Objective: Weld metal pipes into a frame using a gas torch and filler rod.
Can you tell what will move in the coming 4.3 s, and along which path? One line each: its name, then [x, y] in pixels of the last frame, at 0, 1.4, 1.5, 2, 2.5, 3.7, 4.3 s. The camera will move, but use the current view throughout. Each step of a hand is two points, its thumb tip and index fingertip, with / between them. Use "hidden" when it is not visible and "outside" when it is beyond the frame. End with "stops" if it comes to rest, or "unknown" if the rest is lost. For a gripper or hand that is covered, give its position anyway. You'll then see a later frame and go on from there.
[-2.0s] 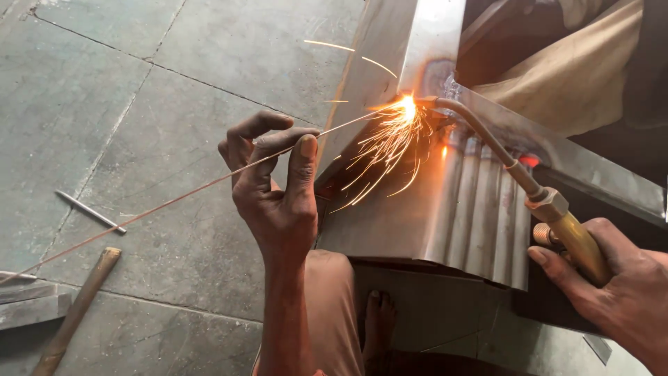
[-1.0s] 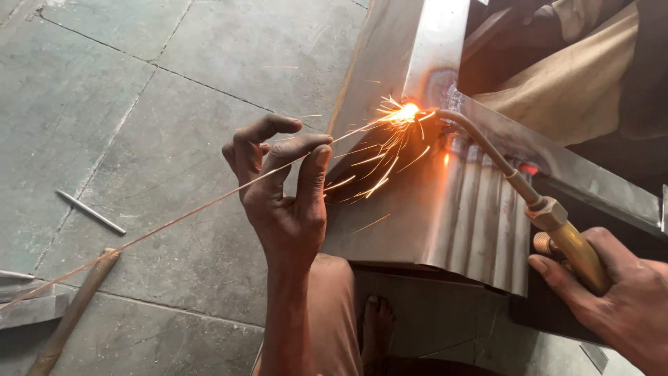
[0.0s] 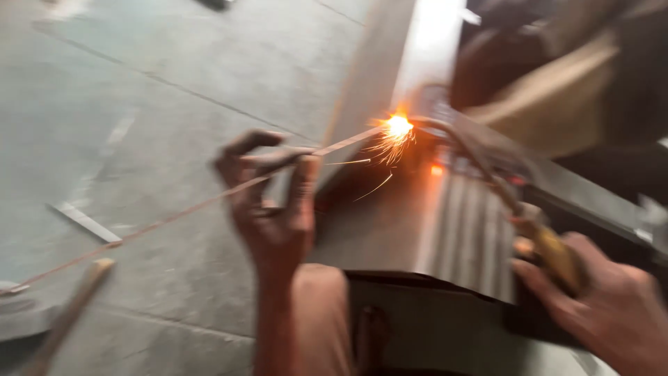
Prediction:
thin copper-colored filler rod: [204, 204] [215, 205] [214, 206] [215, 205] [210, 205] [216, 163] [219, 162]
left hand: [318, 160]/[313, 155] [325, 161]/[323, 154] [324, 161]/[322, 153] [320, 159]/[318, 151] [315, 158]/[311, 152] [224, 152]/[229, 146] [230, 151]/[235, 147]
right hand: [526, 267]/[555, 254] [519, 266]/[541, 251] [520, 268]/[540, 252] [514, 266]/[535, 254] [513, 267]/[538, 259] [524, 268]/[545, 254] [528, 265]/[548, 250]

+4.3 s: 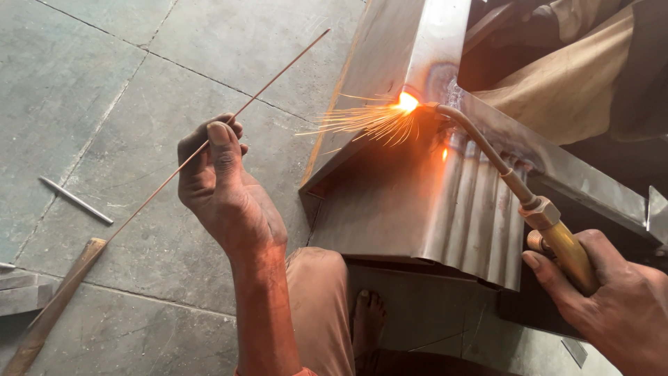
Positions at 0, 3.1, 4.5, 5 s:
brass gas welding torch: [540, 214] [437, 347] outside [387, 345]
thin copper-colored filler rod: [209, 142] outside hidden hidden
left hand: [220, 131]/[226, 126] outside unknown
right hand: [531, 257]/[552, 243] outside/[474, 351] outside [502, 349]/[500, 341]

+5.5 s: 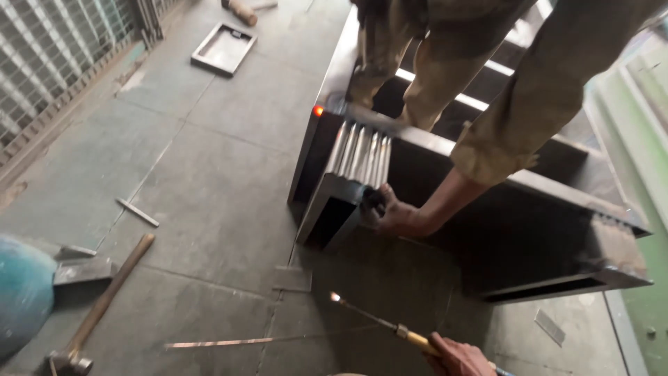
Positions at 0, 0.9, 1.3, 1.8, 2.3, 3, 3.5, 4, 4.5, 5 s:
brass gas welding torch: [403, 332] [396, 362] [394, 362] [367, 348] [429, 248] [428, 240] [422, 240] stops
thin copper-colored filler rod: hidden outside outside outside [173, 265] [206, 205] [213, 193] [216, 188] stops
left hand: [38, 343]/[41, 334] outside outside outside [187, 254]/[207, 251] [289, 210]/[282, 208] [303, 204]/[299, 202] [294, 198]/[288, 199] stops
right hand: [434, 356]/[429, 345] outside outside outside/[396, 365] [450, 306]/[464, 291] [442, 287]/[461, 279] [437, 286]/[454, 278] [440, 288]/[458, 284] [439, 289]/[454, 283] [437, 288]/[452, 283]

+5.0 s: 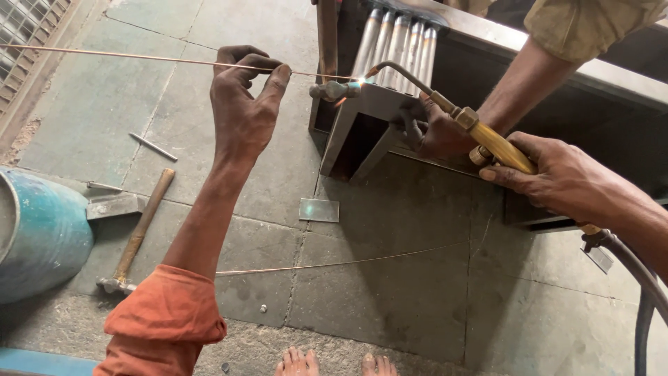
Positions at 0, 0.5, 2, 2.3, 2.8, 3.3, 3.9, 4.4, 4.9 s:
thin copper-colored filler rod: [179, 60] [183, 61] [183, 69] [178, 73] [165, 77] [178, 74] [184, 77] [185, 75] [189, 74]

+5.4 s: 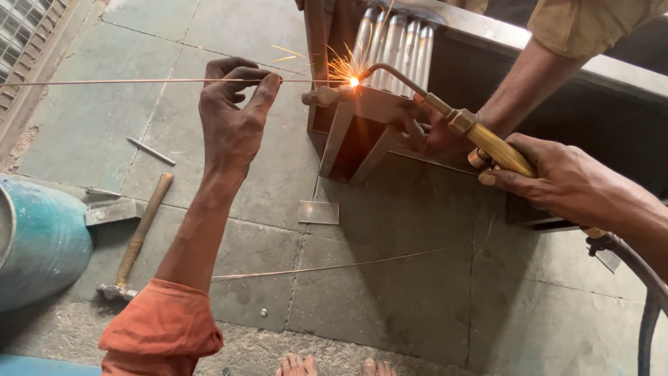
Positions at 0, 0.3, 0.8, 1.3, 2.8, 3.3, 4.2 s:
thin copper-colored filler rod: [175, 80] [173, 80] [173, 82] [173, 84] [171, 103] [169, 107] [182, 154]
left hand: [278, 79]/[276, 79] [278, 79]/[278, 80] [278, 80]/[278, 81] [279, 81]/[278, 81] [274, 90]/[274, 90] [260, 90]/[264, 93] [244, 132]/[248, 134]
right hand: [480, 183]/[503, 175] [483, 183]/[504, 174] [483, 184]/[505, 170] [486, 183]/[507, 170] [482, 177]/[502, 164] [486, 179]/[505, 165] [484, 173]/[503, 158]

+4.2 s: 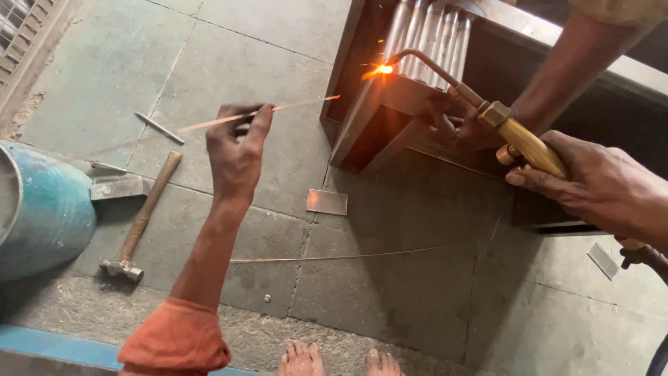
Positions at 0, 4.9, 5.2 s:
brass gas welding torch: [495, 116] [515, 118] [522, 117]
thin copper-colored filler rod: [198, 126] [121, 335] [123, 336]
left hand: [267, 110]/[269, 113] [324, 357]/[329, 345] [325, 359]/[330, 348]
right hand: [509, 178]/[525, 165] [514, 166]/[544, 163] [521, 165]/[550, 161]

